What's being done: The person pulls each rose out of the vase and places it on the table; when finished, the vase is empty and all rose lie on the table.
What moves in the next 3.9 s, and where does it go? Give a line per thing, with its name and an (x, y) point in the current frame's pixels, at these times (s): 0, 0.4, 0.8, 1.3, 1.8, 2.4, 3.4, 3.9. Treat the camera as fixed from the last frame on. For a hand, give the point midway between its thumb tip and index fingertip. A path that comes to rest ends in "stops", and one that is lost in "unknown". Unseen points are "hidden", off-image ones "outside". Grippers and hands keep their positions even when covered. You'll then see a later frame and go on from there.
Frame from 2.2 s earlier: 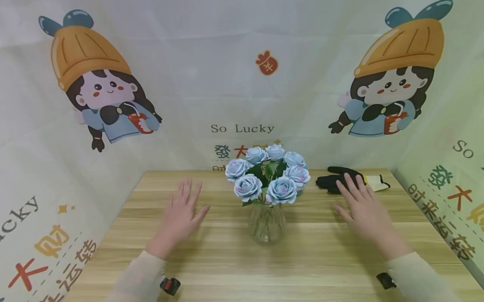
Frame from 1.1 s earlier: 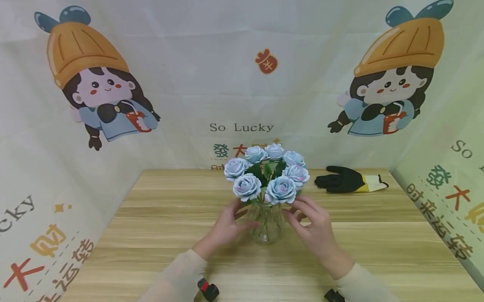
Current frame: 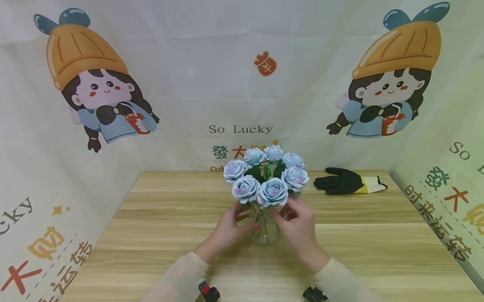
light blue rose: (272, 193) (276, 182) (282, 174) (293, 162) (309, 141) (317, 126) (366, 101) (377, 124)
right hand: (262, 200) (264, 195) (266, 190) (275, 182) (285, 165) (292, 153) (325, 135) (343, 153)

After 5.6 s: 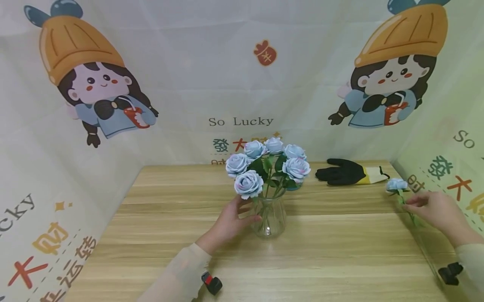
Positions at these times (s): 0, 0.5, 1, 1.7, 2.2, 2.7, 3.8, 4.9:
light blue rose: (396, 185) (394, 195) stops
light blue rose: (296, 169) (296, 169) (296, 169) (296, 169) (296, 169) (296, 169) (296, 167) (323, 135)
right hand: (389, 202) (389, 209) (387, 206) (321, 198) (284, 196) (280, 187) (277, 182) (297, 155)

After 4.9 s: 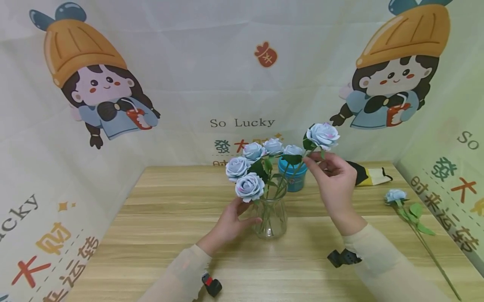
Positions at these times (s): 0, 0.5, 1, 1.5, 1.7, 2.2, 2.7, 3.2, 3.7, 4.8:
light blue rose: (323, 136) (359, 106) (389, 103) (356, 134) (357, 146) (369, 168) (369, 185) (367, 195) (365, 194) (364, 195)
right hand: (298, 156) (323, 135) (348, 133) (345, 159) (348, 167) (363, 185) (362, 201) (362, 208) (360, 202) (281, 179)

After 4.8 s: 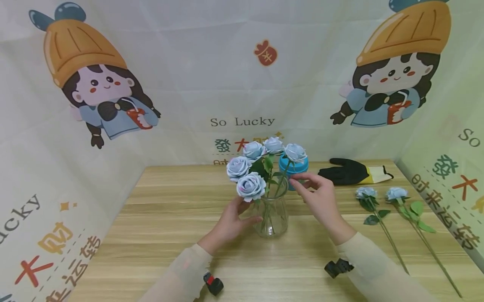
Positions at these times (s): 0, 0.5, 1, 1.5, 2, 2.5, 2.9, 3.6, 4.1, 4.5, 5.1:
light blue rose: (295, 153) (295, 153) (299, 146) (311, 129) (332, 103) (362, 87) (372, 94) (348, 149) (341, 176) (339, 187) (338, 194)
right hand: (281, 177) (275, 172) (278, 167) (288, 152) (305, 130) (324, 118) (335, 126) (334, 173) (333, 195) (333, 204) (332, 209)

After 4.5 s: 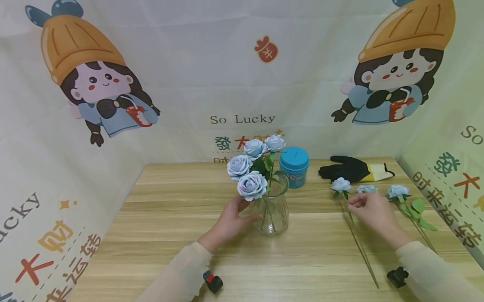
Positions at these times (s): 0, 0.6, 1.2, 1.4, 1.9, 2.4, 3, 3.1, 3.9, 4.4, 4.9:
light blue rose: (275, 143) (275, 143) (275, 143) (275, 143) (275, 143) (275, 143) (275, 144) (276, 144) (281, 141) (290, 129) (302, 120)
right hand: (334, 202) (332, 207) (334, 205) (330, 198) (300, 180) (276, 167) (266, 164) (266, 164) (269, 162) (276, 151) (285, 142)

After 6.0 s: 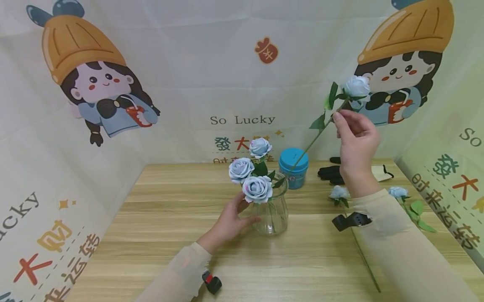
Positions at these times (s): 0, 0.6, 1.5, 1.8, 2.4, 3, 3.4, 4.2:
light blue rose: (357, 88) (361, 100) (316, 169) (310, 183) (310, 196) stops
right hand: (325, 114) (333, 127) (307, 186) (304, 197) (304, 208) (302, 209) (302, 202) (270, 194)

